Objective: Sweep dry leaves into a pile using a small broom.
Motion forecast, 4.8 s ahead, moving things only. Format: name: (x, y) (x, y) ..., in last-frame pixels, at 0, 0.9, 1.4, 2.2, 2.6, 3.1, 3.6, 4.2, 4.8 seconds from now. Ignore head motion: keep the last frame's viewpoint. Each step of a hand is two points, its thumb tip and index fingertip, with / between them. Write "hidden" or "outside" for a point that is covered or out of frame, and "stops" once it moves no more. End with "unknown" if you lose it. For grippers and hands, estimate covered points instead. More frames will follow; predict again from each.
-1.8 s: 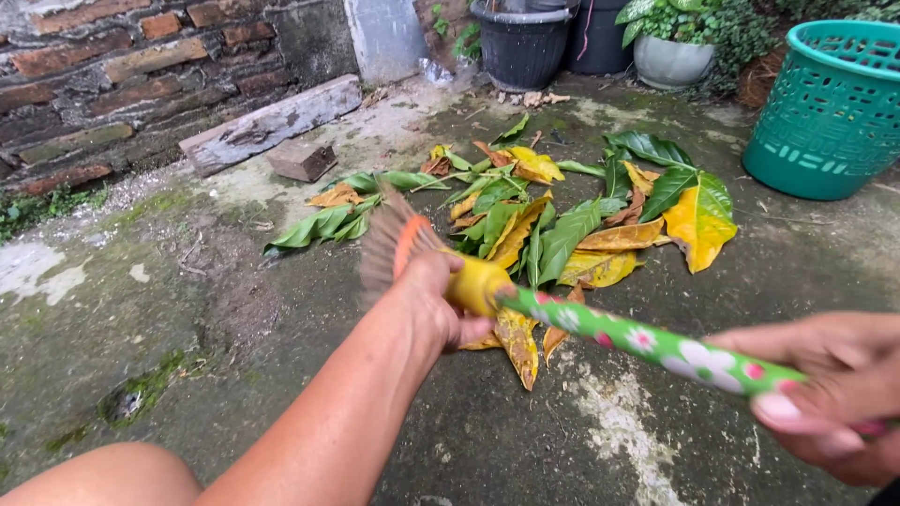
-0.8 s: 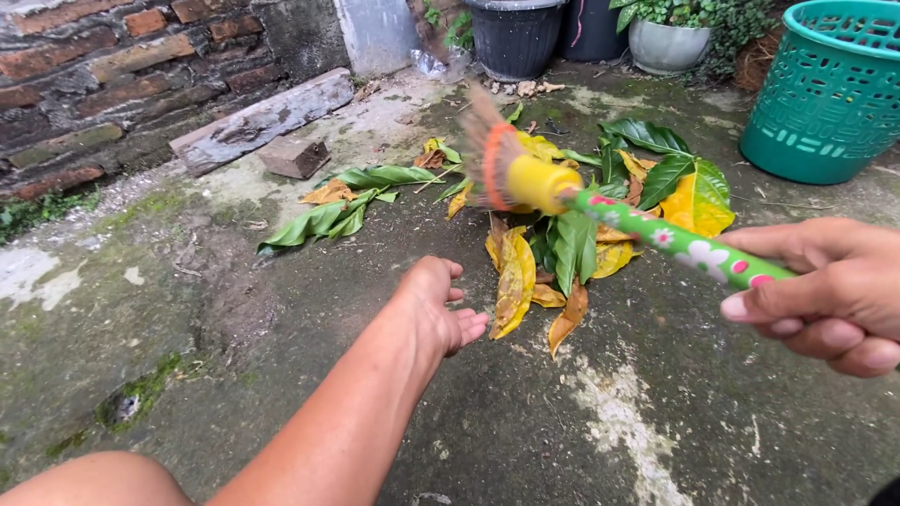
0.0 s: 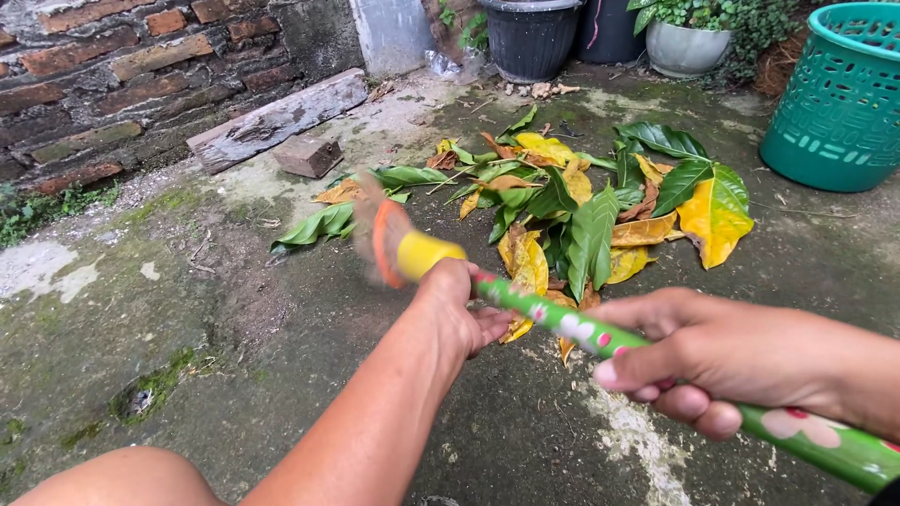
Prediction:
small broom with green floral handle: (577, 326) (514, 291) (372, 262) (392, 238) (403, 213) (492, 254) (639, 189) (669, 201) (669, 212)
pile of green and yellow leaves: (579, 214) (579, 214) (579, 214) (517, 209) (491, 193) (503, 197) (521, 211) (503, 222) (476, 219)
left hand: (473, 270)/(486, 283) (448, 265)/(450, 281) (341, 237)/(355, 239) (356, 221)/(372, 247) (364, 233)/(387, 261) (345, 231)/(374, 251) (398, 241)/(424, 261) (439, 247)/(461, 268) (458, 246)/(480, 267)
right hand: (604, 372)/(582, 341) (520, 331)/(519, 324) (362, 264)/(366, 267) (397, 228)/(394, 236) (415, 207)/(418, 218) (516, 250)/(513, 268) (671, 250)/(665, 230) (711, 272)/(705, 232) (713, 295)/(702, 249)

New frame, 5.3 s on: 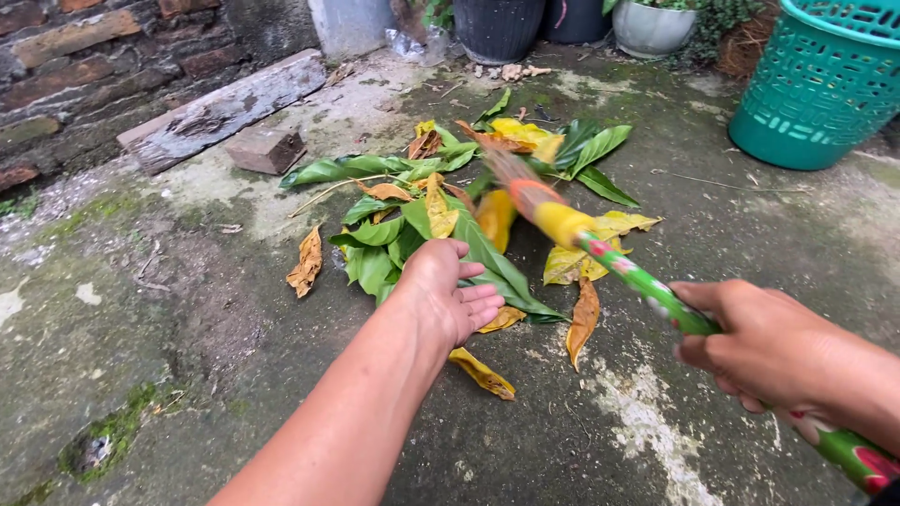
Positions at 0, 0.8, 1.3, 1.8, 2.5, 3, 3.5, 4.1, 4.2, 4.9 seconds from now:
small broom with green floral handle: (654, 292) (647, 216) (590, 296) (536, 352) (565, 342) (622, 258) (682, 170) (594, 211) (564, 221) (600, 232)
pile of green and yellow leaves: (471, 211) (480, 208) (484, 207) (493, 206) (493, 206) (518, 205) (541, 204) (516, 203) (513, 212) (528, 209)
left hand: (463, 247)/(486, 267) (435, 241)/(462, 260) (427, 236)/(459, 261) (429, 255)/(449, 270) (440, 267)/(468, 296) (422, 270)/(441, 303) (395, 261)/(424, 294) (365, 254)/(399, 284) (367, 255)/(399, 285) (397, 250)/(425, 281)
right hand: (683, 353)/(676, 314) (691, 260)/(691, 259) (638, 322)/(624, 326) (572, 384)/(544, 364) (615, 372)/(582, 353) unknown

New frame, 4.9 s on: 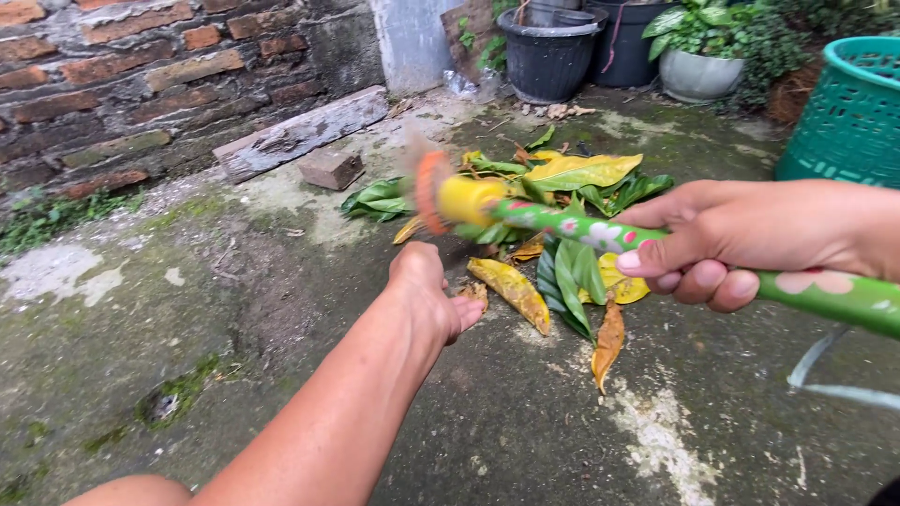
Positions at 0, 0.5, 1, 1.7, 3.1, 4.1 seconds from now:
small broom with green floral handle: (598, 233) (678, 228) (738, 231) (755, 278) (674, 296) (719, 155)
pile of green and yellow leaves: (541, 218) (541, 219) (537, 211) (521, 215) (527, 209) (504, 212)
left hand: (427, 249)/(450, 280) (451, 273)/(467, 299) (458, 273)/(479, 301) (466, 275)/(490, 293) (487, 262)/(513, 286) (485, 262)/(511, 281)
right hand: (621, 264)/(614, 269) (741, 247)/(705, 243) (730, 250)/(728, 242) (766, 298)/(768, 281) (647, 306)/(656, 311) (831, 177)/(784, 168)

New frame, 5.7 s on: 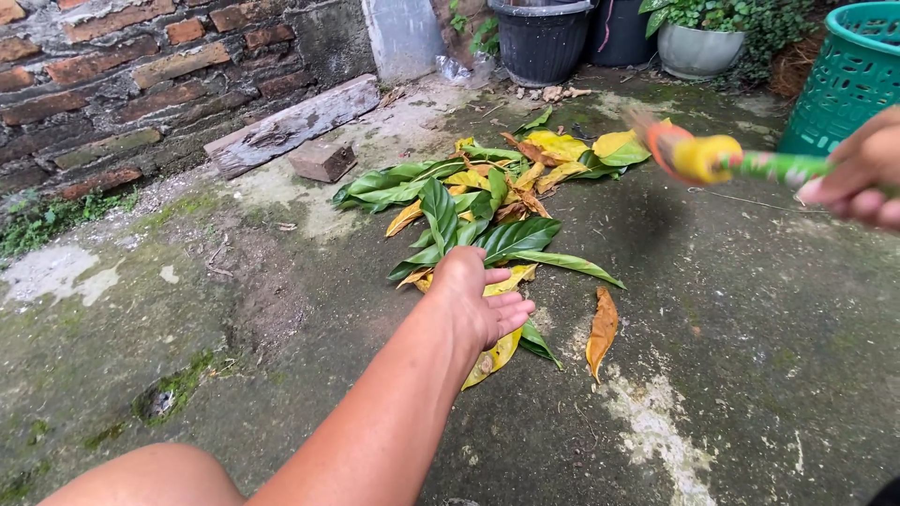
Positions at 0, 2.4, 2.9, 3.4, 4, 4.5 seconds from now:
small broom with green floral handle: (780, 169) hidden hidden (622, 252) (478, 218) (396, 328)
pile of green and yellow leaves: (492, 204) hidden hidden (574, 203) (517, 207) (517, 207)
left hand: (479, 253)/(513, 272) (529, 267)/(529, 280) (562, 263)/(528, 220) (544, 269)/(540, 164) (428, 209)/(433, 187) (435, 332)/(437, 337)

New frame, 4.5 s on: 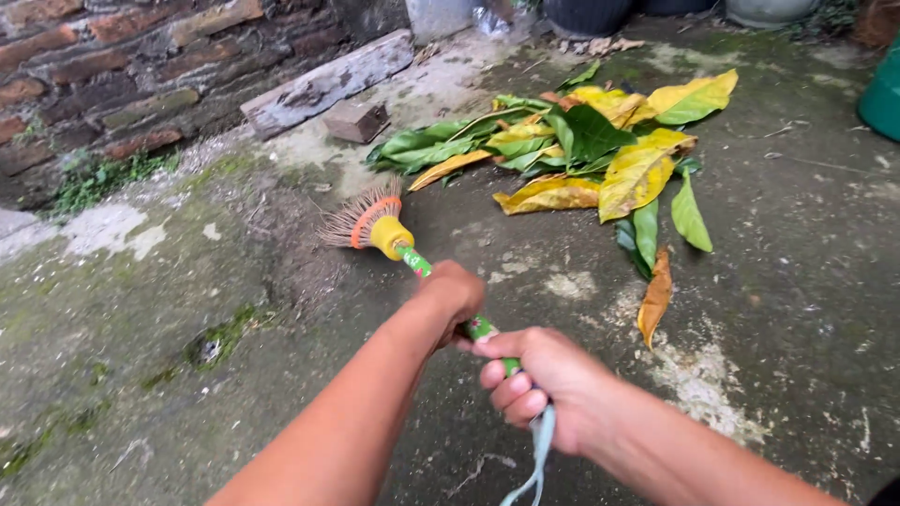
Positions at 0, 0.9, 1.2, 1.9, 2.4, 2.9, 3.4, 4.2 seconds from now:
small broom with green floral handle: (436, 285) (423, 229) (484, 219) (429, 220) (541, 228) (490, 280) (498, 191) (490, 224)
pile of green and yellow leaves: (577, 148) (577, 148) (635, 155) (619, 143) (647, 136) (665, 133) (665, 133) (634, 143)
left hand: (473, 293)/(475, 298) (443, 250)/(450, 255) (496, 245)/(493, 257) (442, 175)/(435, 179) (551, 211)/(538, 221) (496, 250)/(495, 260) (508, 166)/(489, 177) (506, 197)/(493, 172)
right hand: (485, 348)/(476, 350) (448, 263)/(451, 267) (497, 267)/(498, 271) (386, 337)/(430, 301) (507, 256)/(523, 255) (478, 272)/(507, 280) (471, 222)/(501, 224) (479, 219)/(505, 226)

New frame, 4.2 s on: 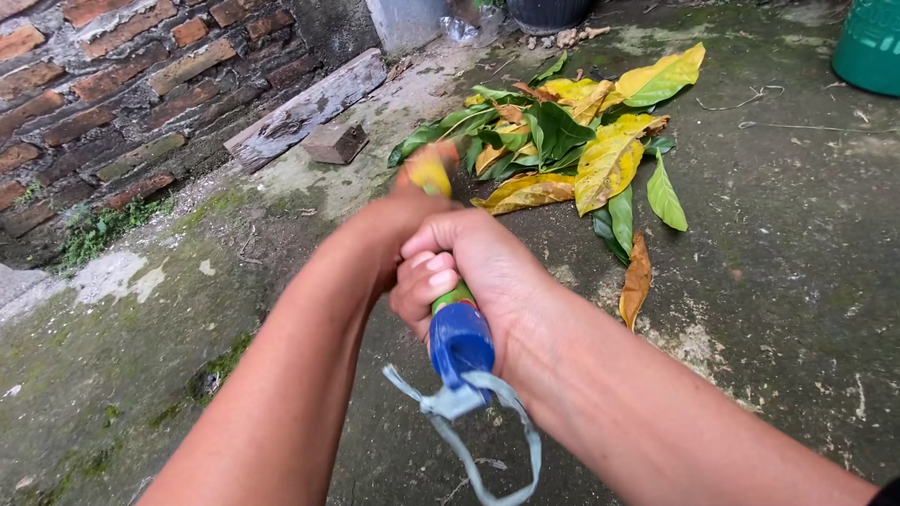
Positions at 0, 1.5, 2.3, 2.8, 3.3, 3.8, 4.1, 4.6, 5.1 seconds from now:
small broom with green floral handle: (442, 239) (462, 180) (436, 189) (497, 182) (437, 216) (477, 212) (452, 175) (552, 192) (521, 155)
pile of green and yellow leaves: (562, 141) (551, 139) (544, 142) (574, 133) (588, 137) (589, 127) (592, 126) (584, 118) (633, 100)
left hand: (463, 207)/(451, 183) (468, 194)/(477, 199) (465, 204)/(467, 214) (506, 177)/(503, 192) (455, 182)/(451, 188) (497, 221)/(477, 220) (467, 178)/(462, 187) (571, 197)/(571, 215) (536, 127)/(518, 140)
right hand: (409, 242)/(437, 245) (423, 221)/(427, 205) (455, 211)/(457, 212) (486, 190)/(489, 188) (375, 266)/(400, 267) (436, 270)/(441, 266) (437, 216)/(445, 214) (574, 213)/(571, 224) (500, 181)/(512, 192)

